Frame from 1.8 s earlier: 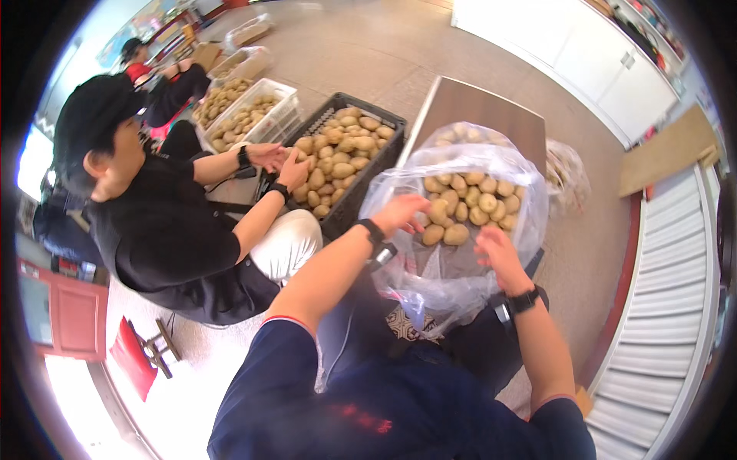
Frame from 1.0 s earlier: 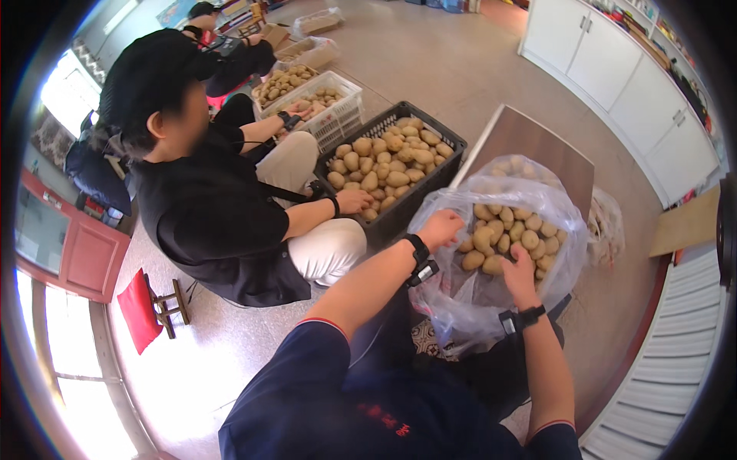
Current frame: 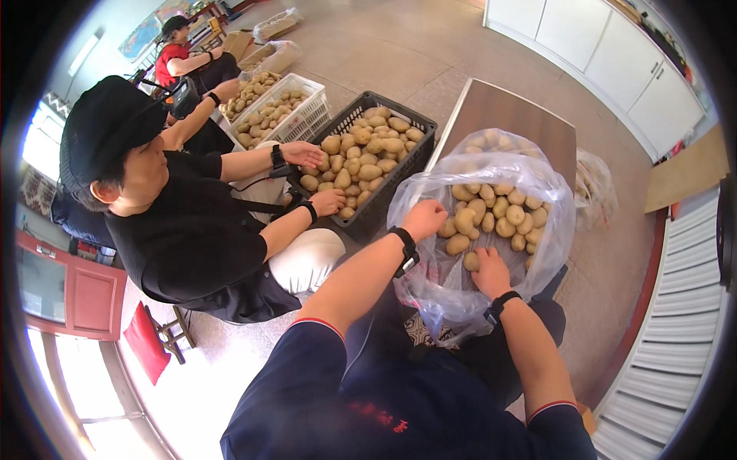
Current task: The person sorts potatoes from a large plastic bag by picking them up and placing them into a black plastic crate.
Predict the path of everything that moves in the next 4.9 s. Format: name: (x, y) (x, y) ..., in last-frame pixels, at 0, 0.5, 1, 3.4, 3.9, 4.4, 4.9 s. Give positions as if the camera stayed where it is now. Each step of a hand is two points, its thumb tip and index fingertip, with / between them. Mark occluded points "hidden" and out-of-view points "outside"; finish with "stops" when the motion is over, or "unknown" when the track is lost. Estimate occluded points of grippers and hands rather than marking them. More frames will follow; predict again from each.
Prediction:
oval tan potato: (472, 261) (481, 250) (467, 258) (344, 178) hidden hidden hidden
oval tan potato: hidden hidden hidden (518, 242) (506, 234) (499, 246) (503, 244)
left hand: (444, 212)/(441, 211) (462, 216)/(459, 216) (472, 238)/(471, 245) (356, 167)/(360, 168) (402, 177)/(403, 175) (418, 179)/(422, 182) (425, 185)/(427, 187)
right hand: (477, 269)/(477, 248) (480, 249)/(480, 244) (476, 249)/(467, 262) (525, 233)/(541, 217) (500, 241)/(512, 221) (495, 254)/(502, 236) (499, 249)/(509, 231)

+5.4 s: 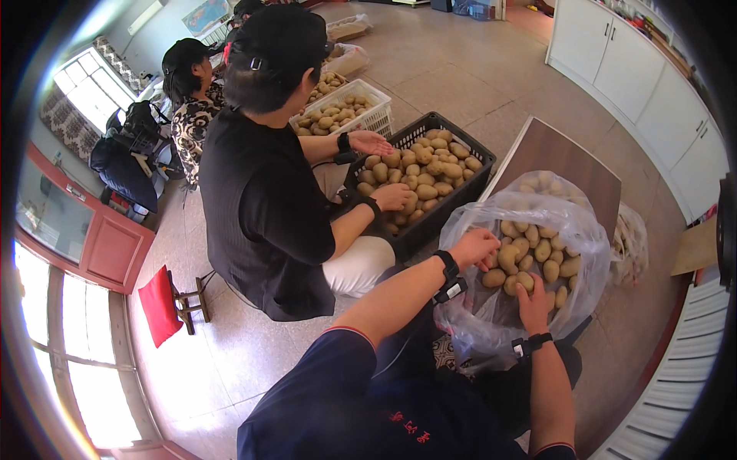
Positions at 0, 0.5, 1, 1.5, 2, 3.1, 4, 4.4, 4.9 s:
oval tan potato: (524, 282) (515, 286) (514, 286) (511, 286) (511, 285) (509, 284) (509, 286) (507, 285) (506, 277)
left hand: (498, 240)/(497, 242) (503, 250)/(501, 251) (504, 251)/(501, 251) (507, 253)/(504, 254) (509, 258)/(507, 259) (509, 263)/(506, 263) (511, 272)/(510, 274) (514, 275)/(511, 276) (511, 279)/(508, 276)
right hand: (520, 283)/(529, 272) (511, 287)/(519, 279) (510, 288)/(516, 279) (507, 287)/(514, 278) stops

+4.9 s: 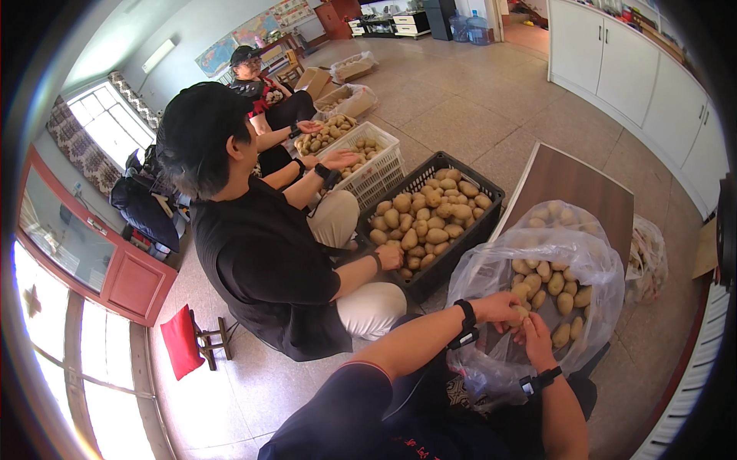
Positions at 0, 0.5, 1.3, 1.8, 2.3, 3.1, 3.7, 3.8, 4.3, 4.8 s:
oval tan potato: (518, 314) (517, 312) (509, 273) (448, 245) (395, 246) hidden hidden hidden hidden hidden
oval tan potato: hidden hidden hidden (527, 322) (512, 314) (504, 322) (522, 331) (526, 326) (529, 320) (516, 302)
left hand: (522, 316)/(520, 312) (520, 317)/(520, 311) (510, 267)/(513, 265) (448, 237)/(448, 233) (422, 250)/(419, 247) (432, 246)/(433, 243) (502, 268)/(501, 269) (509, 276)/(506, 278) (518, 312)/(526, 290) (516, 302)/(526, 294)
right hand: (529, 316)/(520, 314) (527, 318)/(521, 314) (526, 321)/(523, 317) (527, 323)/(529, 316) (525, 323)/(533, 307) (522, 337)/(526, 318) (522, 340)/(524, 318) (523, 335)/(528, 313) (534, 316)/(529, 310) (541, 302)/(556, 283)

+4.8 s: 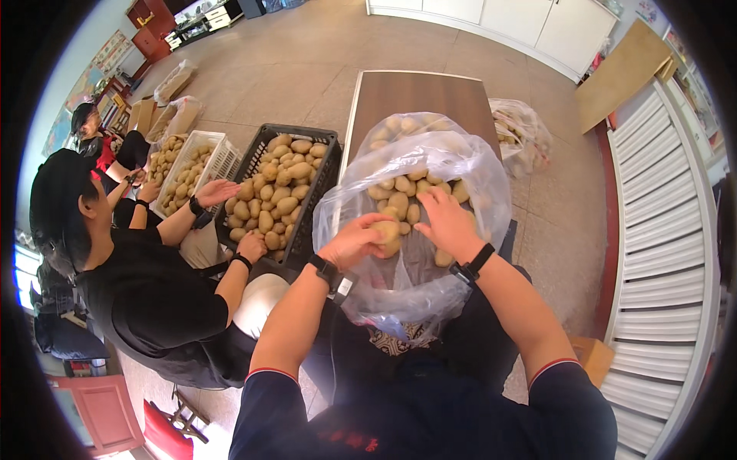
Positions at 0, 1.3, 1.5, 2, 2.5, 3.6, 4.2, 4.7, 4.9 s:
oval tan potato: (385, 232) (298, 224) (291, 228) hidden hidden hidden hidden hidden hidden
oval tan potato: hidden hidden hidden hidden hidden (409, 248) (392, 247) (360, 215) (338, 203)
left hand: (383, 233)/(392, 220) (286, 222)/(280, 220) (302, 233)/(295, 235) (254, 248)/(244, 249) (290, 214)/(288, 210) (397, 237)/(396, 233) (397, 241)/(398, 235) (357, 205)/(361, 200) (334, 195)/(337, 190)
right hand: (410, 220)/(418, 195) (440, 263)/(438, 245) (443, 263)/(442, 246) (419, 259)/(414, 243) (426, 251)/(425, 238) (416, 233)/(408, 245) (409, 244)/(400, 241) (436, 231)/(440, 216) (446, 235)/(451, 218)

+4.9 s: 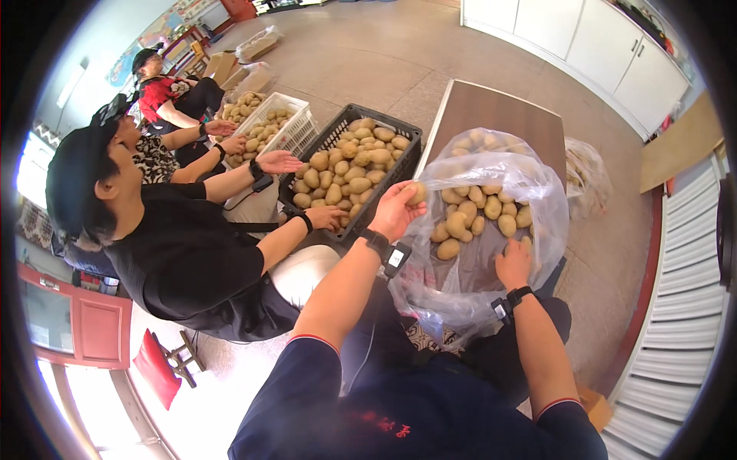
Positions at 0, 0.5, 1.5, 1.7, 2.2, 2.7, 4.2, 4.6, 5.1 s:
oval tan potato: (415, 193) (361, 195) (335, 202) hidden hidden hidden hidden hidden hidden
oval tan potato: (499, 261) (494, 262) (476, 270) (486, 271) (479, 268) (484, 255) (424, 213) (378, 187) (350, 197)
left hand: (414, 184)/(416, 181) (356, 187)/(355, 183) (341, 197)/(338, 200) (360, 201)/(352, 209) (340, 194)/(340, 191) (399, 189)/(400, 190) (444, 203)/(449, 204) (392, 179)/(396, 176) (354, 190)/(356, 187)
right hand: (502, 252)/(510, 238) (496, 263)/(504, 247) (481, 270)/(483, 253) (490, 274)/(492, 257) (483, 268)/(485, 254) (480, 257)/(482, 246) (502, 237)/(509, 228) (518, 242)/(533, 230) (512, 249)/(526, 234)

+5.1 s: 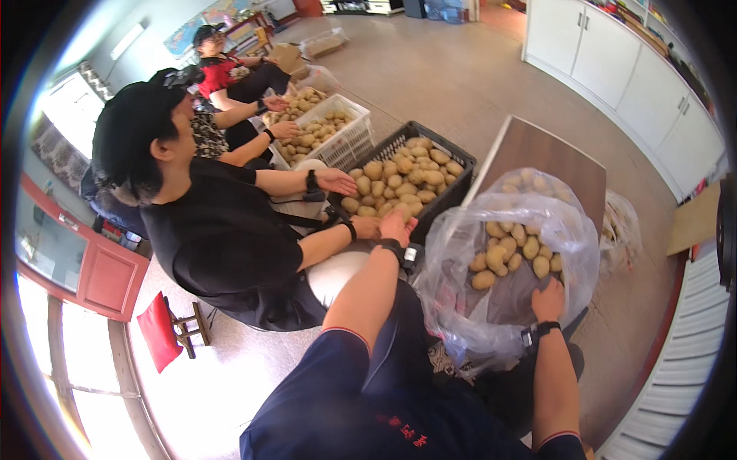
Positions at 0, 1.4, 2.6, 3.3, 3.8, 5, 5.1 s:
oblong tan potato: hidden hidden (489, 279) (457, 216) (414, 216) hidden hidden
left hand: (399, 205)/(401, 202) (359, 199)/(360, 197) (493, 270)/(494, 272) (452, 208)/(458, 205) (417, 219)/(415, 216) (386, 209)/(384, 212) (386, 201)/(388, 200)
right hand: (538, 288)/(553, 275) (511, 280)/(513, 272) (497, 282)/(490, 276) (538, 286)/(551, 277) (547, 298)/(556, 293) (518, 302)/(525, 293) (516, 300)/(523, 291)

